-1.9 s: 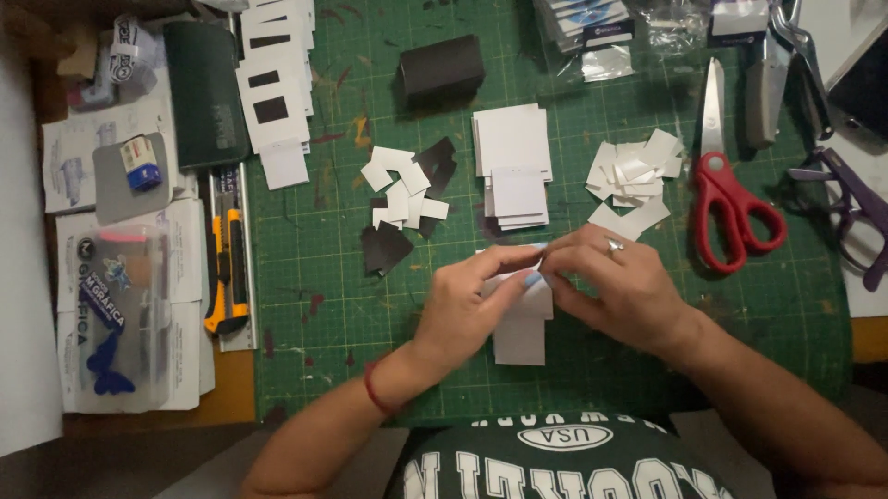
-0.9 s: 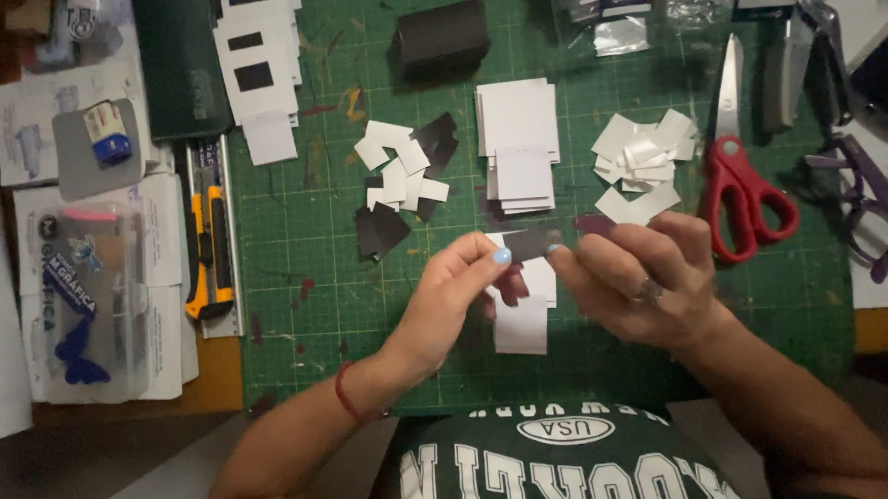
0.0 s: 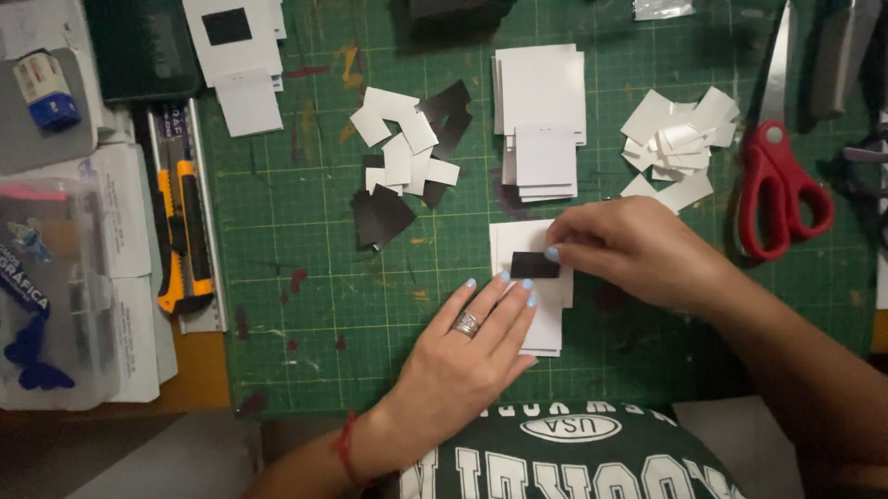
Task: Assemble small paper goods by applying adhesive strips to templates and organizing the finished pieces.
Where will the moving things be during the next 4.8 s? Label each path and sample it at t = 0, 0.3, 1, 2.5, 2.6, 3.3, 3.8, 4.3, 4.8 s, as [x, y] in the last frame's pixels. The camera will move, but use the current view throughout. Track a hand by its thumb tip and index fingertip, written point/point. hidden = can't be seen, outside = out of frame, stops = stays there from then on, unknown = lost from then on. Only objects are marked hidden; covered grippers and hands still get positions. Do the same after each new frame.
black adhesive magnet strip: [534, 265] [534, 261] [533, 258] [530, 254] [529, 254] [524, 259] [522, 272] [185, 13] [237, 78]
white card with small pad: [534, 286] [534, 286] [534, 286] [534, 286] [534, 286] [534, 286] [517, 287] [168, 23] [243, 101]
left hand: [533, 353]/[532, 308] [535, 355]/[531, 309] [533, 354]/[532, 307] [530, 352]/[530, 305] [528, 354]/[530, 307] [519, 355]/[528, 306] [520, 343]/[521, 323] [120, 45]/[106, 21] [239, 163]/[253, 162]
right hand: [558, 254]/[550, 249] [556, 249]/[549, 245] [555, 247]/[551, 240] [550, 246]/[583, 244] [558, 251]/[585, 248] [566, 249]/[588, 240] [580, 238]/[584, 229] stops

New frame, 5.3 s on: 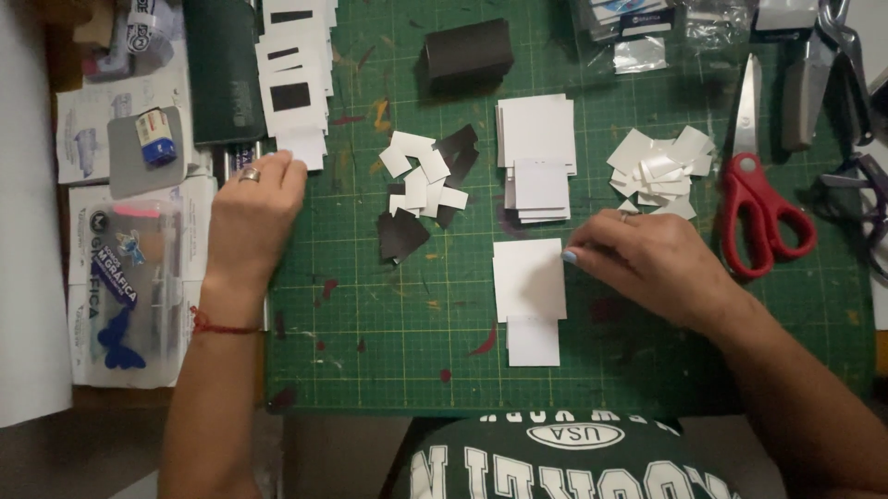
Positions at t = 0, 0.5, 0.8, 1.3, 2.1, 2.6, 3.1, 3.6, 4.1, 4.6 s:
black adhesive magnet strip: [408, 233] [408, 233] [404, 230] [515, 257] [557, 240] [562, 238] stops
left hand: [282, 169]/[291, 173] [395, 243]/[387, 196] [395, 238]/[392, 205] [499, 238]/[510, 235] [555, 278]/[562, 217] [566, 310]/[562, 224] [570, 322]/[560, 225] [573, 323]/[566, 228] stops
right hand: [577, 258]/[575, 248] [571, 262]/[570, 250] [572, 263]/[572, 250] [570, 260]/[561, 257] [580, 233]/[582, 209] [581, 235]/[578, 223] stops

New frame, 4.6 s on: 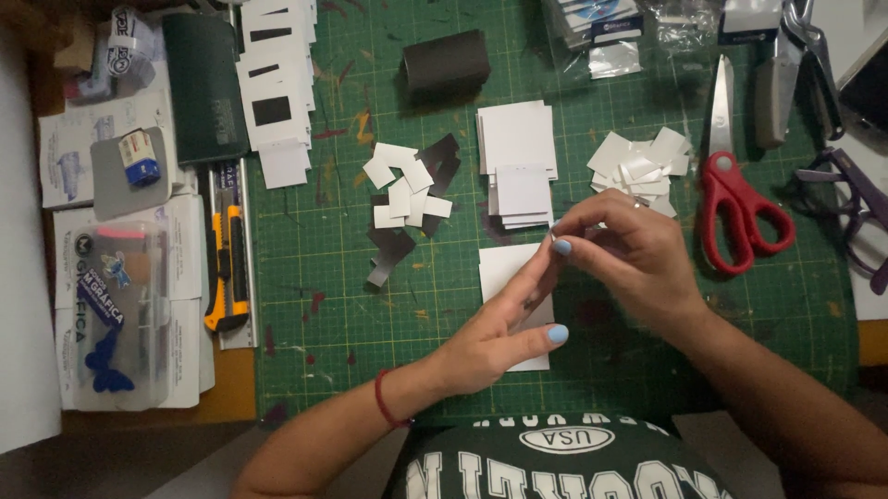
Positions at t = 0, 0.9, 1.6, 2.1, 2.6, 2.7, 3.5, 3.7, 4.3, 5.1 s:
black adhesive magnet strip: [549, 249] [551, 247] [528, 277] [526, 243] [521, 252] [521, 256] [520, 283] stops
white backing paper piece: hidden hidden [541, 272] [633, 184] [618, 161] [618, 161] hidden hidden hidden hidden
left hand: [559, 336]/[553, 233] [560, 341]/[552, 236] [549, 301]/[544, 264] [498, 253]/[505, 250] [488, 256]/[495, 264] [488, 266]/[495, 275] [512, 367]/[508, 323] stops
right hand: [569, 240]/[559, 229] [571, 240]/[558, 223] [548, 296]/[542, 280] [667, 174]/[664, 172] [542, 267]/[550, 266] [557, 257]/[545, 264] [537, 274]/[540, 269] [530, 275]/[533, 272] stops

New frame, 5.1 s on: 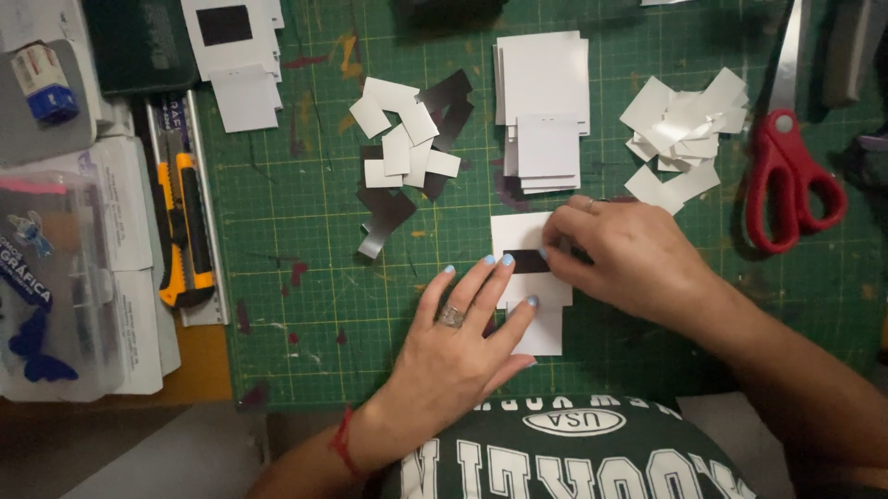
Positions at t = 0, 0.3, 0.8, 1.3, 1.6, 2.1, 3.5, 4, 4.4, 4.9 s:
black adhesive magnet strip: [529, 261] [532, 261] [526, 259] [524, 269] [452, 228] [178, 32] [191, 51] stops
white card with small pad: [533, 283] [533, 283] [533, 283] [521, 287] [445, 267] [197, 59] [210, 84] stops
black strip with white backing: [390, 209] [390, 209] [390, 209] [390, 209] [390, 209] [390, 209] [520, 237] [540, 217] [534, 234] [543, 242]
left hand: [530, 356]/[527, 308] [529, 356]/[526, 307] [529, 356]/[525, 303] [538, 360]/[516, 344] [431, 297]/[423, 274] [208, 85]/[177, 79] [492, 261]/[506, 249] [535, 232]/[552, 218] [547, 246]/[551, 241] [542, 257]/[553, 262]
right hand: [549, 250]/[554, 242] [552, 250]/[586, 236] [566, 262]/[582, 235] [583, 240]/[576, 231] [588, 238]/[577, 230] [588, 235]/[574, 224] [569, 243]/[552, 218] [583, 216]/[580, 205] [567, 248]/[558, 229] [576, 253]/[555, 237]

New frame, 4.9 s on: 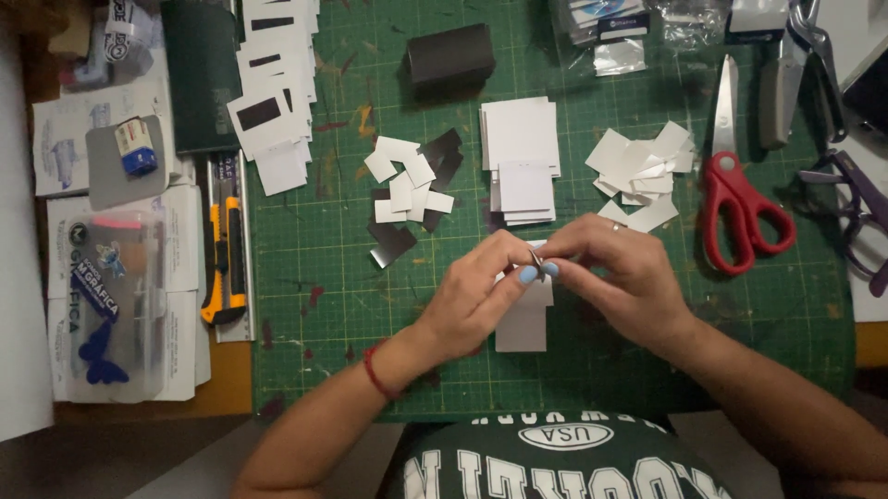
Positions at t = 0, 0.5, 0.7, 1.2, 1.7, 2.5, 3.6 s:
left hand: [529, 270]/[539, 275] [530, 276]/[540, 279] [533, 281]/[543, 280] [534, 289]/[548, 283] [536, 293]/[550, 284] [534, 284]/[533, 295] [535, 278]/[536, 283]

